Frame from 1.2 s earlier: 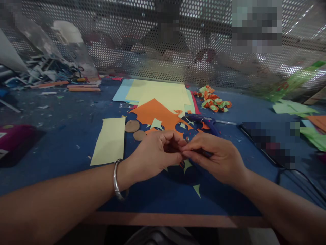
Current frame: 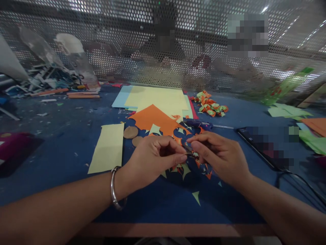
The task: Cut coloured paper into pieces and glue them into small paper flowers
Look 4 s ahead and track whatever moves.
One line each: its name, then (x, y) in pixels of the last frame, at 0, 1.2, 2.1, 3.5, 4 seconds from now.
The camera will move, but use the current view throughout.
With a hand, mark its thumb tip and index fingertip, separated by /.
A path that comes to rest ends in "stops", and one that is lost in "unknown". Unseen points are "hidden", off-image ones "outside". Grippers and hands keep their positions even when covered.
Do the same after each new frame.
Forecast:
small pale yellow paper strip: (187, 154) (184, 148) (184, 150) stops
left hand: (189, 159)/(184, 158) (191, 157)/(180, 149) (189, 159)/(179, 153) stops
right hand: (193, 144)/(188, 145) (187, 146)/(187, 154) (186, 148)/(186, 156) (189, 144)/(191, 159) (185, 148)/(188, 160)

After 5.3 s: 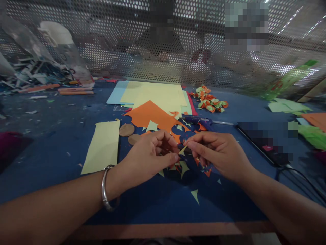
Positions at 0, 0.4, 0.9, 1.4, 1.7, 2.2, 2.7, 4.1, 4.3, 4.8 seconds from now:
left hand: (183, 157)/(176, 149) (183, 157)/(176, 151) (184, 158)/(176, 152) (181, 155)/(174, 150) (180, 155)/(175, 152) (183, 157)/(177, 153) (182, 157)/(177, 152) (186, 164)/(180, 155) (185, 163)/(180, 153) (188, 161)/(178, 148)
right hand: (187, 144)/(187, 149) (185, 147)/(184, 152) (184, 147)/(183, 152) (183, 148)/(182, 151) (183, 148)/(182, 152) (184, 149)/(185, 154) (183, 149)/(182, 154) (183, 153)/(184, 157) (183, 151)/(185, 155) (183, 156)/(185, 158)

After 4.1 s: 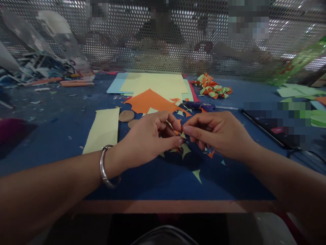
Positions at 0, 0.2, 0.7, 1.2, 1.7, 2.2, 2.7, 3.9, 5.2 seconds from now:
small pale yellow paper strip: (182, 134) (182, 134) (182, 131) (182, 135) (176, 125) (175, 122) (175, 117) (194, 180) (189, 196)
thin blue paintbrush: hidden hidden hidden hidden hidden hidden (209, 105) (192, 128) (169, 153)
left hand: (186, 140)/(180, 132) (185, 139)/(179, 131) (187, 136)/(177, 126) (188, 141)/(180, 134) (178, 124)/(168, 117) (180, 121)/(172, 114) (181, 121)/(176, 117) (204, 191)/(198, 168) (196, 225)/(192, 184)
right hand: (182, 130)/(184, 135) (183, 128)/(185, 134) (182, 132)/(185, 136) (182, 133)/(184, 136) (183, 135)/(188, 139) (194, 142)/(196, 145) (202, 110)/(209, 112) (188, 127)/(181, 100) (199, 112)/(201, 115)

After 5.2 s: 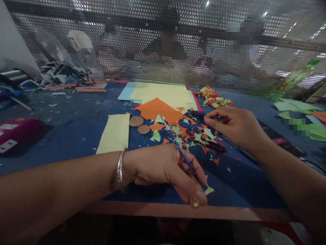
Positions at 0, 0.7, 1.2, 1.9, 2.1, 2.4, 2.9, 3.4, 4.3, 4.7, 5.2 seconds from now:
small pale yellow paper strip: (204, 195) (202, 210) (200, 216) (193, 133) (190, 129) (192, 132) (194, 139) (190, 137) stops
thin blue paintbrush: (182, 155) (184, 154) (187, 155) (223, 116) (224, 115) (222, 116) (221, 117) (219, 117) (222, 119) stops
left hand: (214, 220)/(205, 186) (211, 235)/(204, 201) (207, 235)/(202, 212) (200, 138)/(195, 130) (201, 134)/(193, 129) (199, 131)/(192, 131) (196, 126)/(193, 138) (195, 131)/(188, 131) (194, 127)/(192, 125) (196, 129)/(194, 126) (194, 132)/(190, 126)
right hand: (206, 121)/(207, 123) (186, 158)/(183, 153) (184, 172)/(190, 163) (228, 109)/(237, 111) (222, 110)/(231, 113) (219, 112)/(227, 113) (218, 110)/(225, 113) (216, 113)/(220, 118) (210, 120)/(212, 126) (210, 120)/(211, 129) (206, 121)/(211, 130)

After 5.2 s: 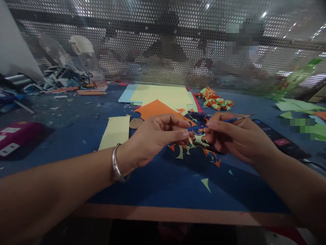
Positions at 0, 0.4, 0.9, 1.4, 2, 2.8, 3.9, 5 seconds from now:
small pale yellow paper strip: (190, 139) (188, 134) (187, 138) (186, 138) (187, 139) (186, 139) (183, 133) (178, 124)
thin blue paintbrush: (222, 122) (220, 123) (218, 126) (218, 128) (221, 126) (217, 130) (220, 124) (229, 118)
left hand: (193, 134)/(189, 128) (191, 122)/(189, 125) (190, 133)/(188, 127) (188, 137)/(181, 129) (190, 134)/(188, 119) (187, 141)/(186, 129) (185, 136)/(182, 130) (177, 125)/(174, 121)
right hand: (206, 123)/(211, 132) (206, 124)/(212, 133) (204, 126)/(210, 134) (202, 127)/(209, 138) (205, 126)/(213, 138) (201, 133)/(208, 139) (206, 126)/(213, 134) (214, 118)/(221, 126)

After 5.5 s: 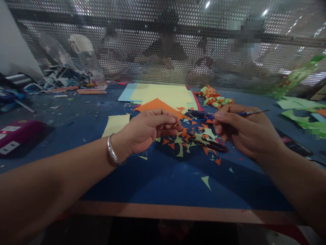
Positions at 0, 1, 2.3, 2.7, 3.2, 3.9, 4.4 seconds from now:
small pale yellow paper strip: (177, 123) (177, 124) (178, 122) (177, 122) (177, 125) (187, 136) (187, 135)
thin blue paintbrush: (229, 116) (234, 115) (232, 117) (223, 123) (202, 124) hidden hidden
left hand: (177, 121)/(176, 120) (175, 125)/(177, 120) (181, 125)/(175, 117) (180, 121)/(176, 116) (180, 120)/(175, 117) (189, 134)/(185, 130) (188, 130)/(183, 124)
right hand: (212, 116)/(220, 124) (214, 115)/(219, 124) (212, 115)/(218, 125) (202, 126)/(211, 136) (194, 128)/(208, 145) (191, 138)/(188, 138) (194, 137)/(191, 136)

